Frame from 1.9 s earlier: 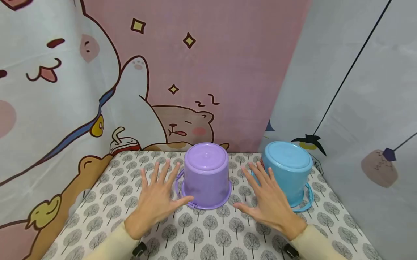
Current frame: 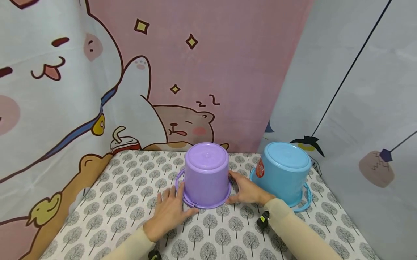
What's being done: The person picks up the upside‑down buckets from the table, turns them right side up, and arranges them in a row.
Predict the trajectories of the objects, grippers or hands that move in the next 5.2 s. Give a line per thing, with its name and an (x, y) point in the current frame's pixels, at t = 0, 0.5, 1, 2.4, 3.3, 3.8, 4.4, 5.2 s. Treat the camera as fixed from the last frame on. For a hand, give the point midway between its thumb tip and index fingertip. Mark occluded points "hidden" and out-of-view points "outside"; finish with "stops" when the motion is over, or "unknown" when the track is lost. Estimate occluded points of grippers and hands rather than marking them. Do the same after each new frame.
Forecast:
purple plastic bucket: (207, 176) (207, 177) (205, 178) (207, 173) (207, 168) (207, 165) (207, 157) (208, 156)
left hand: (195, 195) (193, 194) (187, 191) (192, 182) (190, 180) (189, 181) stops
right hand: (228, 186) (230, 187) (230, 184) (233, 182) (236, 184) (238, 184) (240, 178) (242, 174)

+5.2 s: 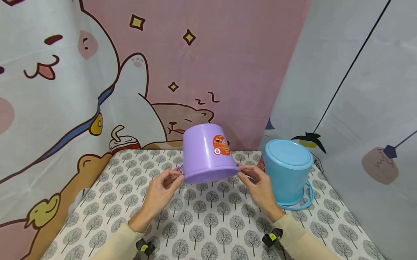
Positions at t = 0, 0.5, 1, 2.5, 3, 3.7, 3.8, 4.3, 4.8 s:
left hand: (186, 178) (188, 181) (189, 177) (183, 171) (181, 170) (181, 167) stops
right hand: (243, 173) (243, 170) (242, 170) (239, 171) (239, 170) (238, 167) stops

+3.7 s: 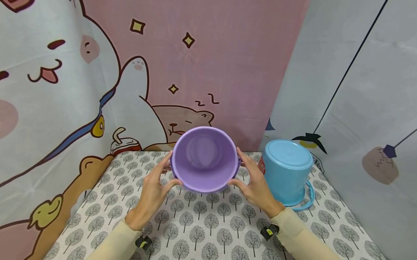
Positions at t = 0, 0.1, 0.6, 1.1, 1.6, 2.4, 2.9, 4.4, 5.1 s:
purple plastic bucket: (205, 160) (205, 160) (205, 159) (204, 157) (202, 155) (199, 153) (197, 152) (189, 158) (189, 158)
left hand: (181, 168) (181, 168) (180, 166) (180, 165) (180, 162) (178, 155) (177, 153) (169, 152) (170, 153)
right hand: (238, 167) (238, 167) (237, 166) (237, 164) (235, 160) (230, 152) (227, 150) (217, 150) (224, 155)

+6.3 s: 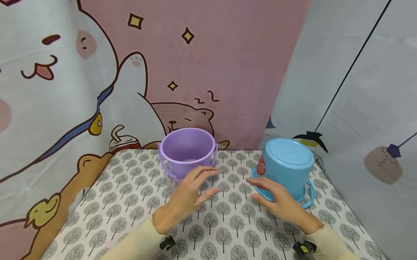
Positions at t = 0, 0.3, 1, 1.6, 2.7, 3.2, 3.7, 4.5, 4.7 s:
blue plastic bucket: (285, 171) (285, 171) (285, 171) (285, 171) (282, 169) (279, 165) (275, 162) (269, 153) (269, 152)
left hand: (224, 182) (235, 185) (253, 182) (262, 180) (264, 177) (262, 173) (257, 171) (248, 164) (248, 162)
right hand: (254, 189) (267, 196) (308, 195) (314, 194) (310, 187) (308, 184) (303, 183) (302, 177) (303, 174)

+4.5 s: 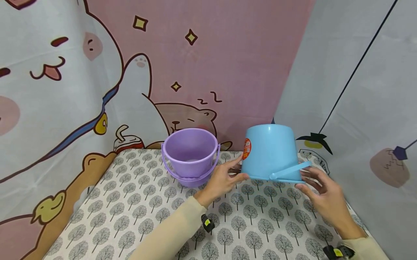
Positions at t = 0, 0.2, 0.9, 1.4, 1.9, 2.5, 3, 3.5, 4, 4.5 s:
blue plastic bucket: (271, 154) (271, 153) (273, 162) (272, 162) (270, 158) (268, 157) (265, 160) (261, 163) stops
left hand: (251, 165) (250, 163) (247, 159) (246, 158) (245, 160) (245, 159) stops
right hand: (305, 179) (306, 176) (310, 171) (310, 173) (305, 174) (303, 169) (301, 165) (295, 164) stops

